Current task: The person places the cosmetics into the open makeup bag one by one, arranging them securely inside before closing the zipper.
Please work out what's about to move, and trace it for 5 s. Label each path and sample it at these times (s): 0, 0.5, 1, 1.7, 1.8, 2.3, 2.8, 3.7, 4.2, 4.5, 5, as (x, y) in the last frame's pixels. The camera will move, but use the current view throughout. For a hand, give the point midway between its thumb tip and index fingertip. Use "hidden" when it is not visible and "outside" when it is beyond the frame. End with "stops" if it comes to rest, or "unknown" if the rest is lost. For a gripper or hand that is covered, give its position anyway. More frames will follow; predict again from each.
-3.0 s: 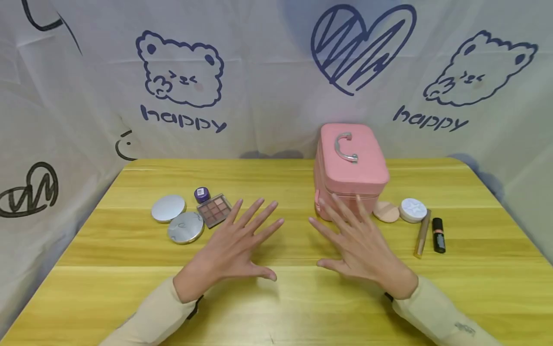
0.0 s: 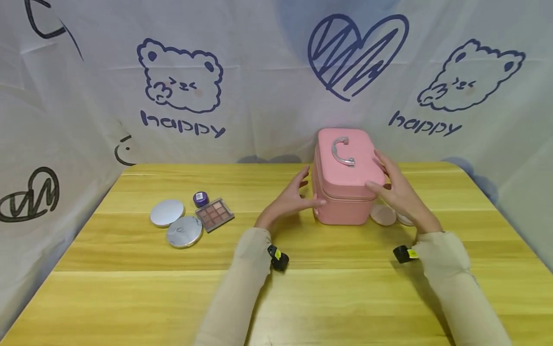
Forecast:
pink makeup case with handle: (347, 177) (349, 177) (349, 176) (344, 178) (342, 179) (333, 183) (321, 188) (300, 203) (292, 211) stops
right hand: (363, 166) (366, 167) (365, 167) (360, 169) (358, 170) (348, 174) (337, 179) (316, 194) (308, 204) stops

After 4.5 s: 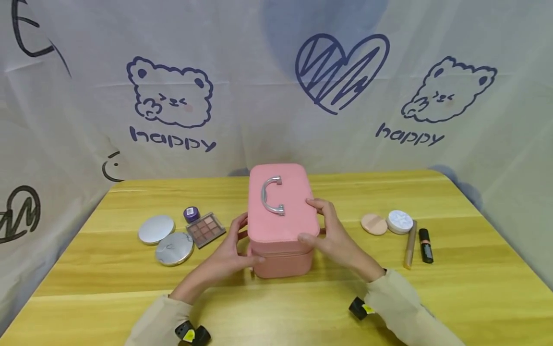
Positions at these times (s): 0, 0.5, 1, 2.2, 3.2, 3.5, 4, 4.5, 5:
right hand: (299, 213) (298, 214) (254, 227) (256, 213) (328, 178) (345, 182) (366, 190) (365, 197) (366, 198)

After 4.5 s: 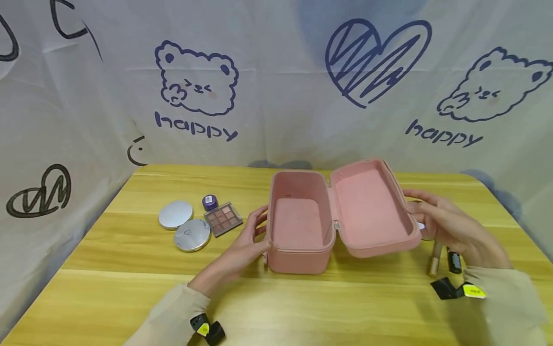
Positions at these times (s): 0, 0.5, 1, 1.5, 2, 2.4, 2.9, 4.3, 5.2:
left hand: (270, 220) (270, 220) (259, 224) (210, 199) (189, 190) (178, 198) (174, 202) (179, 208) (179, 205)

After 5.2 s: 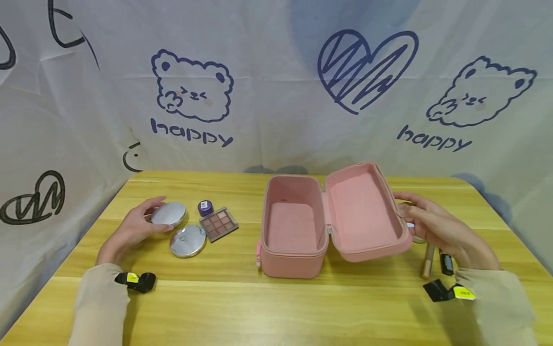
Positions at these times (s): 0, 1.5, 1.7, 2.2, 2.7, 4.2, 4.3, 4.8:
plain silver round compact: (168, 215) (189, 196) (193, 198) (206, 202) (220, 199) (266, 213) (270, 214) (282, 221)
left hand: (174, 210) (188, 190) (194, 192) (206, 197) (221, 194) (264, 209) (267, 210) (280, 216)

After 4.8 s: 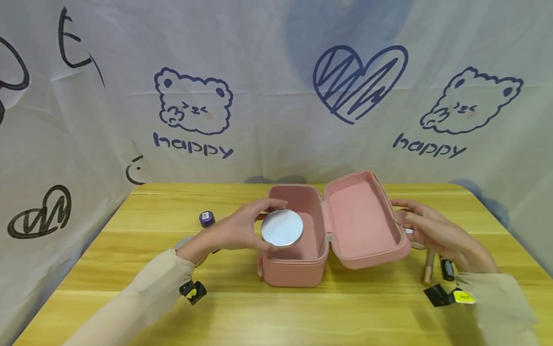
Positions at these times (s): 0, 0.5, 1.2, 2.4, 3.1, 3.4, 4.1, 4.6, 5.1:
plain silver round compact: (282, 229) (284, 235) (286, 238) (284, 253) stops
left hand: (280, 224) (283, 230) (284, 234) (278, 231) (270, 236) (259, 237) (238, 234) (224, 235) (204, 226)

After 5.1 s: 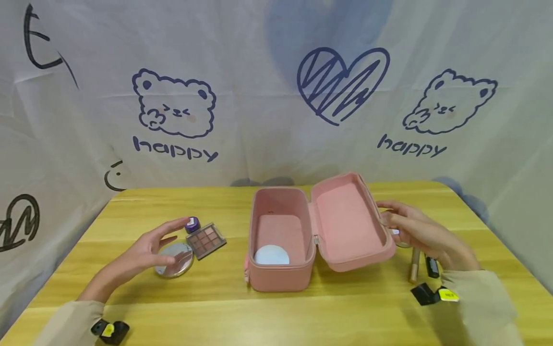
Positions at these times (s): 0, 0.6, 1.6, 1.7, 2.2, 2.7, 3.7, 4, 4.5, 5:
mirrored round compact with logo: (175, 259) (175, 259) (175, 261) (175, 261) (175, 260) (175, 258) (175, 233) (178, 228) (188, 232) (201, 231)
left hand: (188, 232) (180, 241) (183, 252) (183, 251) (183, 250) (182, 248) (175, 227) (178, 224) (187, 225) (200, 224)

